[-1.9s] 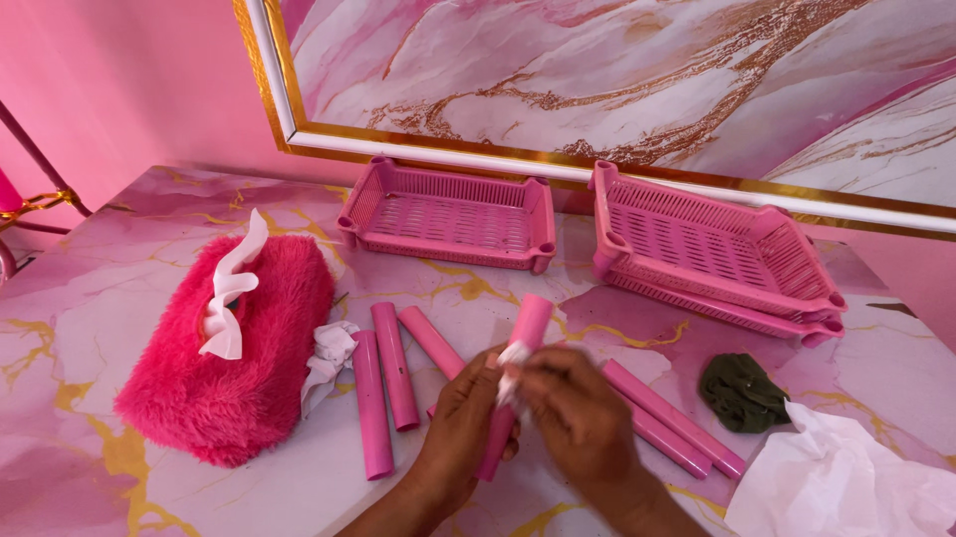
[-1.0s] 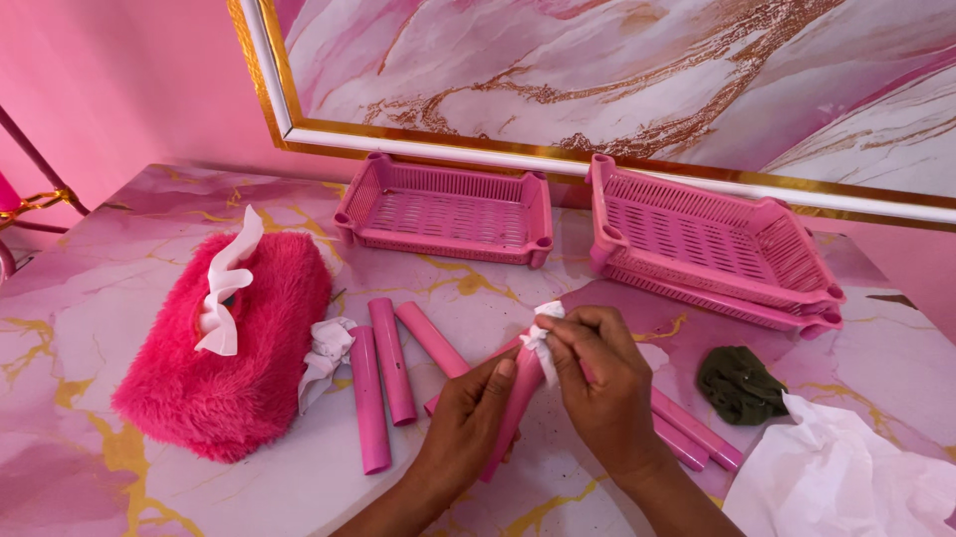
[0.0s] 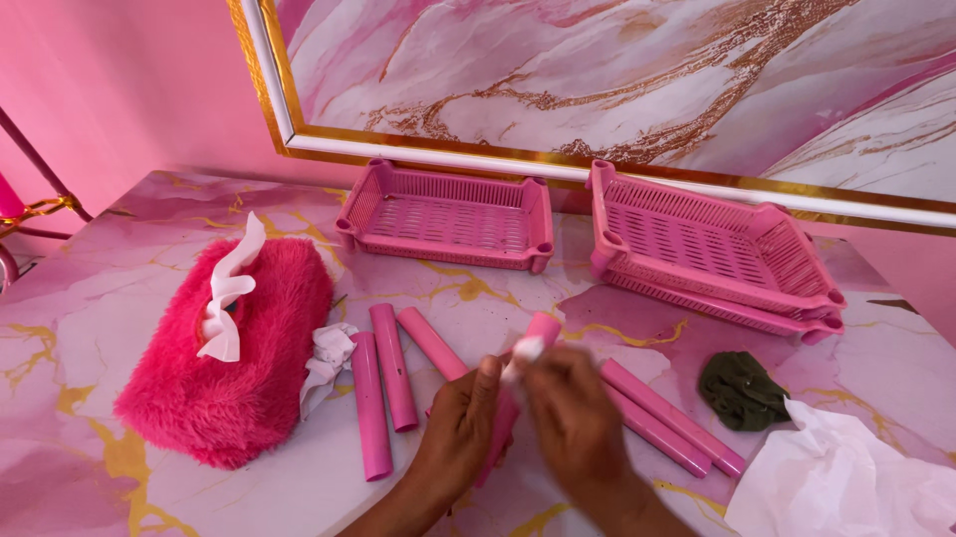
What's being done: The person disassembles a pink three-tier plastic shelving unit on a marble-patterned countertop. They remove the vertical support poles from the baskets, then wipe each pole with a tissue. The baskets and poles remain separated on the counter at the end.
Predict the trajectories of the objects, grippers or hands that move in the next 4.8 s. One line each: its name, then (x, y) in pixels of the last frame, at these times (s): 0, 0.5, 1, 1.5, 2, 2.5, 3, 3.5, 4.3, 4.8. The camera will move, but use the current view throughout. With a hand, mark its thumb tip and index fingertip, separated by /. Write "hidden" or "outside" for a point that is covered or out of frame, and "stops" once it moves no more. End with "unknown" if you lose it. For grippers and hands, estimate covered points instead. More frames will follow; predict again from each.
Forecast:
crumpled white tissue: (523, 355) (499, 383) (494, 383) (498, 385) (517, 356) (549, 332) (595, 337) (534, 351) (598, 389) (616, 328)
pink plastic pole: (509, 400) (502, 390) (501, 392) (499, 393) (502, 397) (516, 412) (494, 394) (543, 399) (532, 377) (562, 397)
left hand: (492, 361)/(531, 371) (491, 358)/(525, 371) (490, 361)/(516, 351) (490, 360)/(518, 383) (492, 360)/(527, 383) (500, 373)/(533, 358) (503, 359)/(518, 336) (528, 385)/(522, 364) (483, 385)/(479, 344) (555, 431)/(537, 409)
right hand: (531, 390)/(520, 366) (510, 397)/(501, 374) (507, 403)/(496, 379) (509, 399)/(503, 377) (536, 374)/(531, 362) (551, 351)/(554, 335) (612, 322)/(598, 313) (541, 376)/(533, 355) (589, 403)/(593, 414) (613, 333)/(596, 347)

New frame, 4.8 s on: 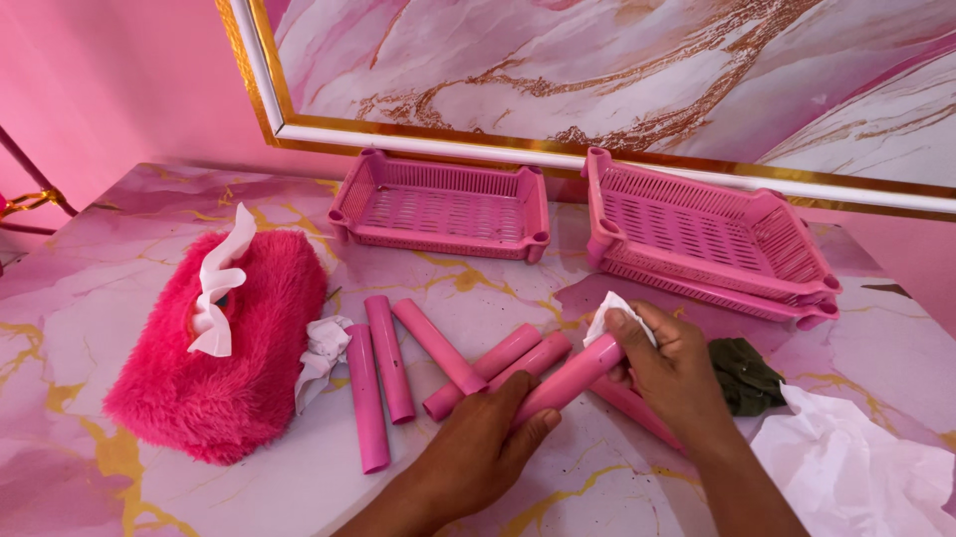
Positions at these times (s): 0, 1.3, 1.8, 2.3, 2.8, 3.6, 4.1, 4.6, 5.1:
crumpled white tissue: (614, 316) (533, 357) (512, 371) (545, 335) (561, 314) (517, 350) (528, 329) (572, 307) (576, 313)
pink plastic pole: (560, 386) (533, 365) (534, 353) (527, 368) (531, 368) (515, 354) (512, 358) (529, 372) (527, 387)
left hand: (555, 420)/(536, 399) (538, 421)/(535, 359) (514, 405)/(508, 369) (518, 407)/(515, 377) (528, 411)/(522, 372) (493, 351)/(517, 378) (491, 358)/(519, 367) (513, 370)/(529, 338) (521, 379)/(544, 359)
right hand: (611, 322)/(594, 336) (539, 373)/(527, 353) (523, 378)/(517, 361) (554, 352)/(545, 332) (565, 334)/(557, 316) (523, 373)/(525, 359) (536, 355)/(534, 335) (568, 328)/(570, 315) (572, 328)/(575, 316)

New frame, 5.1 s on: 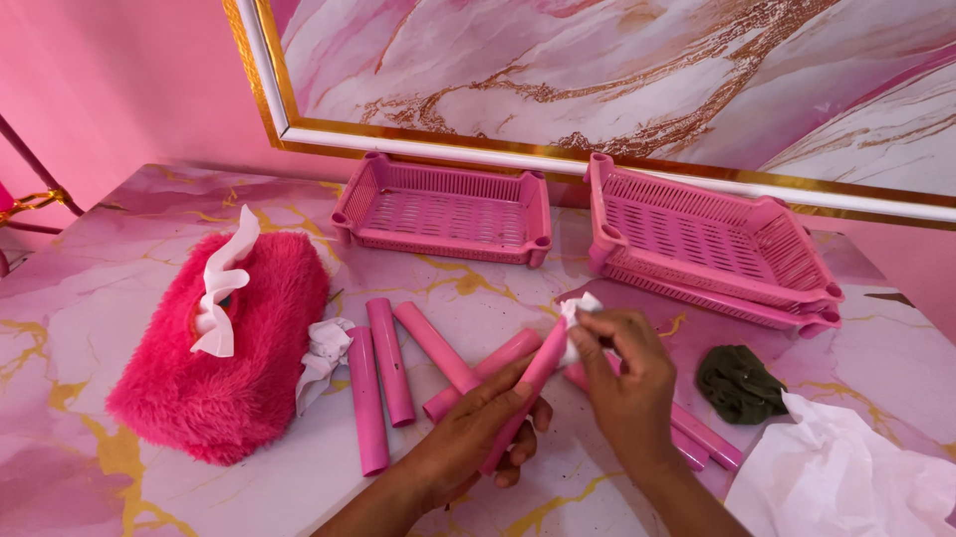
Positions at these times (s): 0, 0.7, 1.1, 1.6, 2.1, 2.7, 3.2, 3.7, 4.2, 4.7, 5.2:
crumpled white tissue: (577, 318) (527, 340) (516, 358) (583, 329) (552, 326) (507, 377) (518, 357) (558, 373) (535, 370) (560, 377) (602, 337)
pink plastic pole: (527, 391) (506, 378) (506, 381) (497, 378) (502, 411) (498, 391) (506, 393) (531, 409) (501, 381) (487, 390) (390, 338)
left hand: (521, 384)/(544, 363) (498, 363)/(516, 329) (499, 366)/(514, 328) (494, 352)/(523, 334) (506, 365)/(535, 388) (490, 360)/(524, 361) (500, 364)/(530, 380) (536, 389)/(527, 337) (514, 374)/(496, 319) (525, 399)/(515, 360) (441, 324)/(424, 304)
right hand: (573, 333)/(576, 321) (533, 365)/(534, 351) (520, 388)/(519, 372) (603, 330)/(588, 313) (551, 349)/(548, 327) (510, 396)/(507, 374) (527, 381)/(523, 365) (553, 350)/(543, 358) (527, 381)/(535, 395) (540, 403)/(542, 384) (590, 326)/(580, 351)

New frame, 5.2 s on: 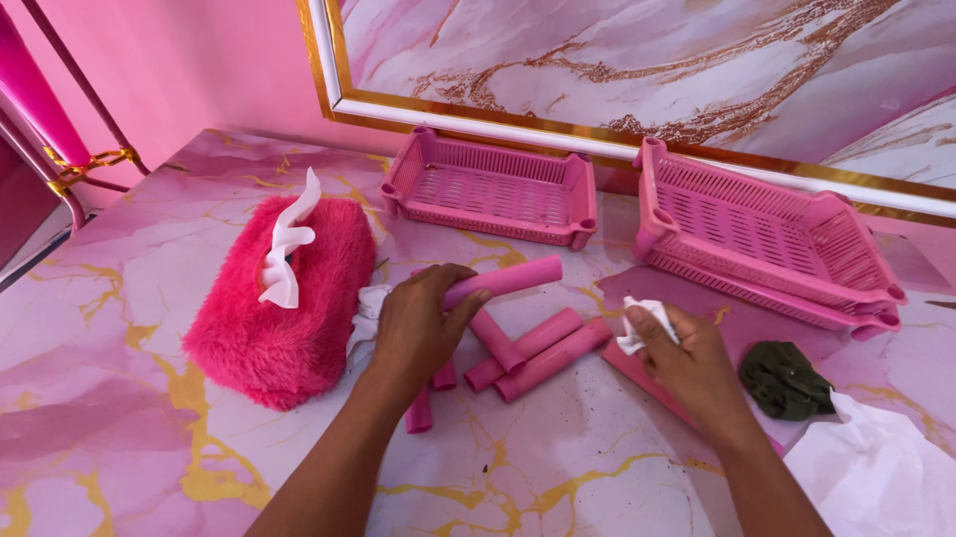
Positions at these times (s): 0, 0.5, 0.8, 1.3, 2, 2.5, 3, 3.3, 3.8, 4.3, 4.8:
crumpled white tissue: (645, 322) (602, 334) (598, 333) (588, 333) (530, 335) (570, 306) (587, 306) (535, 347) (555, 330) (601, 319) (543, 337)
pink plastic pole: (485, 285) (525, 280) (551, 273) stops
pink plastic pole: (493, 337) (493, 337) (493, 337) (467, 313) (539, 348) (545, 356) (548, 362) (549, 338) (550, 345) stops
left hand: (486, 297)/(470, 277) (509, 289)/(510, 267) (496, 295)/(477, 268) (463, 333)/(436, 278) (502, 314)/(545, 363) (511, 328)/(565, 362) (510, 325)/(571, 359) (501, 320)/(556, 338) (516, 333)/(558, 356) (526, 341)/(544, 325) (522, 347)/(550, 351)
right hand: (635, 310)/(621, 334) (590, 338)/(589, 342) (589, 337)/(586, 340) (602, 332)/(580, 332) (552, 354)/(538, 339) (581, 337)/(572, 319) (586, 323)/(583, 305) (536, 382)/(526, 363) (561, 360)/(550, 341) (612, 329)/(598, 316) (548, 353)/(545, 338)

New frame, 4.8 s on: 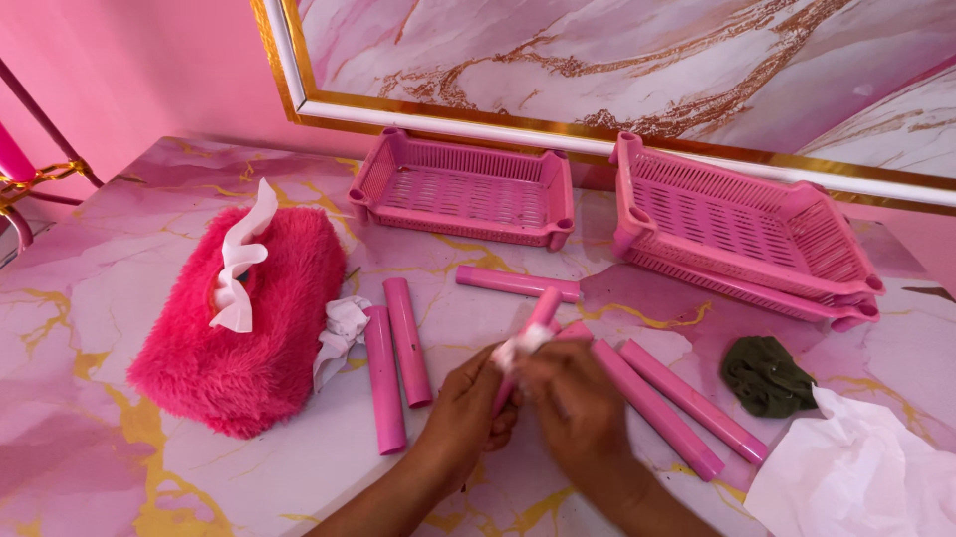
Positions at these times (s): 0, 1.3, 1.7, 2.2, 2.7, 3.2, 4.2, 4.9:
crumpled white tissue: (520, 348) (568, 370) (644, 320) (524, 390) (568, 353) (564, 333) (569, 316) (546, 333)
pink plastic pole: (517, 283) (517, 283) (517, 283) (514, 297) (449, 313) (425, 329) stops
pink plastic pole: (523, 351) (491, 372) (588, 359) (505, 285) (451, 285) (539, 393) (528, 390) (521, 389)
pink plastic pole: (384, 379) (438, 341) (559, 333) (550, 376) (583, 374) stops
pink plastic pole: (408, 342) (466, 325) (589, 336) (593, 342) (618, 331) (621, 317) stops
pink plastic pole: hidden (593, 366) (608, 375) (624, 352) (641, 340) (649, 331) stops
pink plastic pole: (572, 334) (627, 346) (637, 381) (651, 366) (661, 350) (666, 308) stops
pink plastic pole: (657, 409) (681, 402) (696, 413) (715, 427) stops
pink plastic pole: (695, 401) (735, 418) (758, 428) stops
left hand: (500, 356)/(530, 358) (483, 405)/(475, 369) (576, 387)/(574, 345) (480, 299)/(483, 283) (453, 320)/(433, 294) (526, 370)/(559, 364) (511, 354)/(534, 406) (509, 351)/(548, 367)
right hand: (525, 364)/(522, 349) (587, 375)/(573, 364) (659, 325)/(644, 324) (543, 393)/(531, 384) (589, 360)/(581, 350) (568, 357)/(574, 346) (558, 335)/(567, 340) (550, 347)/(557, 349)

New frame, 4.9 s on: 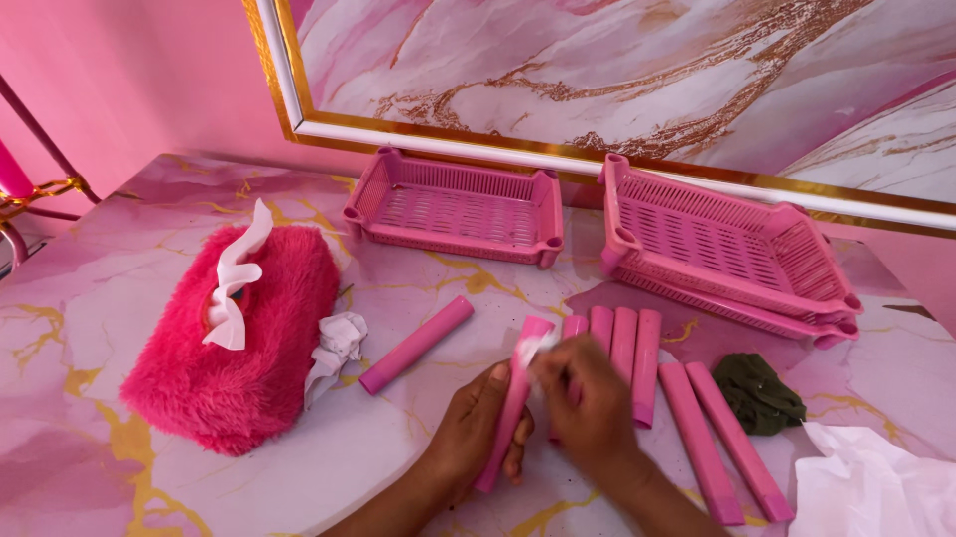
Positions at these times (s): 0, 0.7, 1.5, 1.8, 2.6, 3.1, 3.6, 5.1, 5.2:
crumpled white tissue: (535, 349) (528, 372) (591, 341) (582, 358) (590, 368) (585, 336) (564, 341) (518, 376) (527, 353)
pink plastic pole: (511, 404) (515, 405) (539, 401) (526, 393) (534, 398) (499, 409) (509, 369) (526, 381) (527, 380)
left hand: (498, 367)/(537, 383) (505, 371)/(543, 387) (546, 429)/(545, 379) (543, 416)/(536, 369) (541, 406)/(551, 383) (497, 364)/(544, 381) (494, 379)/(506, 350) (505, 386)/(532, 377) (503, 389)/(529, 385)
right hand: (539, 363)/(545, 365) (532, 387)/(538, 387) (598, 337)/(585, 331) (577, 367)/(575, 356) (581, 368)/(576, 368) (579, 352)/(580, 330) (569, 362)/(572, 337) (532, 399)/(523, 381) (541, 374)/(533, 361)

